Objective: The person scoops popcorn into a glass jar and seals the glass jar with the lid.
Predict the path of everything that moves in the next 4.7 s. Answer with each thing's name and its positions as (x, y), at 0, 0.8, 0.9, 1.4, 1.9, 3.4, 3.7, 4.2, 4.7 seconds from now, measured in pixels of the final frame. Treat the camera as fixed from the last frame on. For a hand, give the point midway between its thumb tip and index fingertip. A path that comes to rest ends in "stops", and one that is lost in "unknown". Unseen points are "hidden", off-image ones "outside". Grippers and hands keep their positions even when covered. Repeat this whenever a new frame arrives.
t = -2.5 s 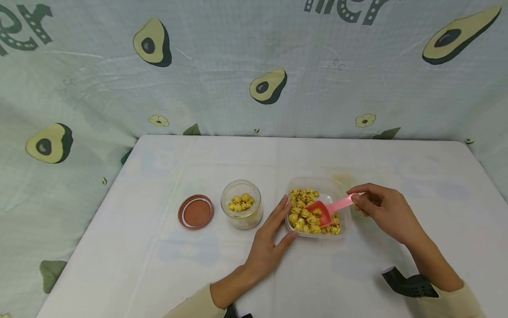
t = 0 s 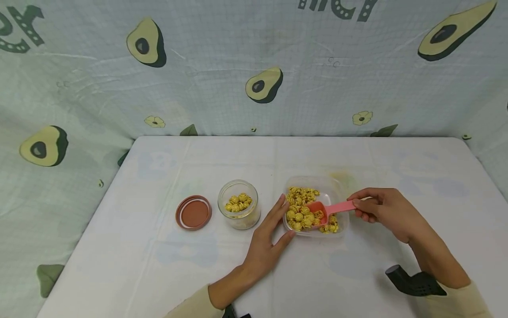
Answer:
pink plastic scoop: (326, 211) (329, 210) (329, 209) (324, 210) (325, 209) (324, 190) (314, 181) (289, 171) (277, 170)
right hand: (347, 200) (349, 198) (350, 197) (345, 200) (347, 200) (348, 182) (338, 172) (315, 161) (301, 156)

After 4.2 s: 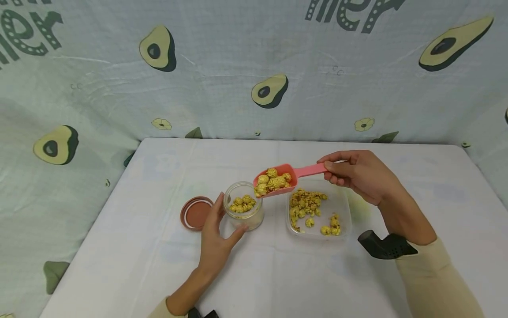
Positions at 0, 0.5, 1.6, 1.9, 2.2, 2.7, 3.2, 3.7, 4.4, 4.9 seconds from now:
pink plastic scoop: (294, 174) (282, 173) (273, 174) (270, 173) (268, 172) (271, 174) (288, 177) (322, 189) (347, 209) (336, 205)
left hand: (231, 209) (232, 209) (232, 210) (231, 210) (232, 210) (232, 210) (231, 209) (225, 216) (282, 235) (296, 215)
right hand: (319, 164) (306, 159) (294, 157) (289, 154) (284, 153) (289, 156) (314, 162) (351, 177) (368, 198) (358, 201)

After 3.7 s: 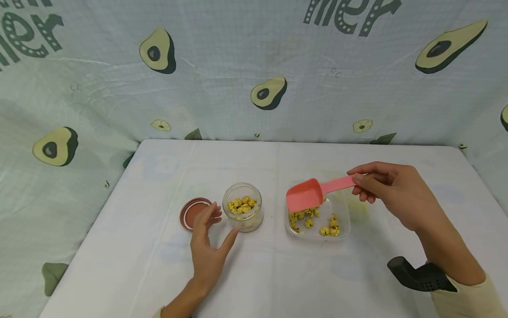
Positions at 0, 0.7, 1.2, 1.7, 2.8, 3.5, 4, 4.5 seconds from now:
pink plastic scoop: (321, 190) (345, 209) (334, 206) (331, 201) (326, 212) (329, 213) (329, 218) (326, 217)
left hand: (225, 216) (281, 235) (295, 216) stops
right hand: (349, 177) (366, 199) (356, 202) (353, 198) (346, 204) (350, 203) (350, 206) (347, 209)

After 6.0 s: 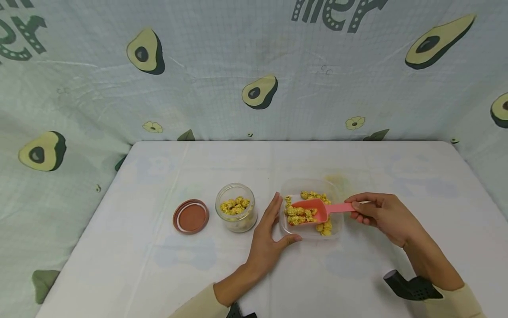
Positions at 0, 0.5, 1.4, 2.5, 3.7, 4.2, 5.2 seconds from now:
pink plastic scoop: (325, 208) (329, 205) (305, 183) (275, 178) (264, 174) (263, 174) (292, 185)
left hand: (288, 218) (287, 224) (226, 237) (224, 210) (224, 210) (225, 210) (220, 217)
right hand: (346, 202) (350, 198) (329, 177) (299, 166) (281, 160) (279, 158) (319, 181)

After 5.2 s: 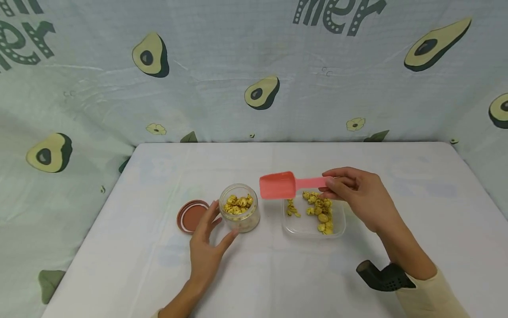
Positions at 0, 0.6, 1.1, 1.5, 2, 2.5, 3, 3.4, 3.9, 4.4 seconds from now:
pink plastic scoop: (294, 184) (323, 184) (328, 184) (324, 190) (336, 198) (334, 208) (325, 209) stops
left hand: (224, 216) (248, 239) (282, 230) (291, 221) stops
right hand: (321, 179) (349, 179) (348, 182) (337, 188) (347, 182) (345, 187) (343, 198) (338, 200) (341, 199) (343, 199)

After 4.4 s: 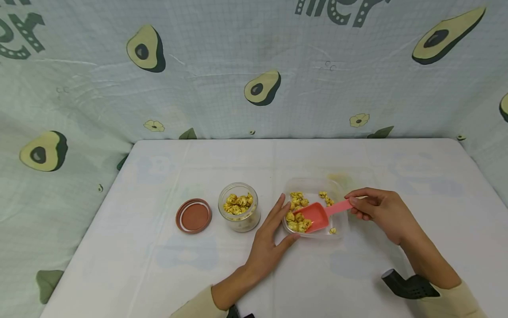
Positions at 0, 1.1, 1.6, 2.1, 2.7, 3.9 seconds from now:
pink plastic scoop: (325, 212) (324, 212) (323, 211) (326, 211) (324, 210) (333, 197)
right hand: (346, 198) (346, 201) (343, 200) (347, 202) (345, 202) (354, 191)

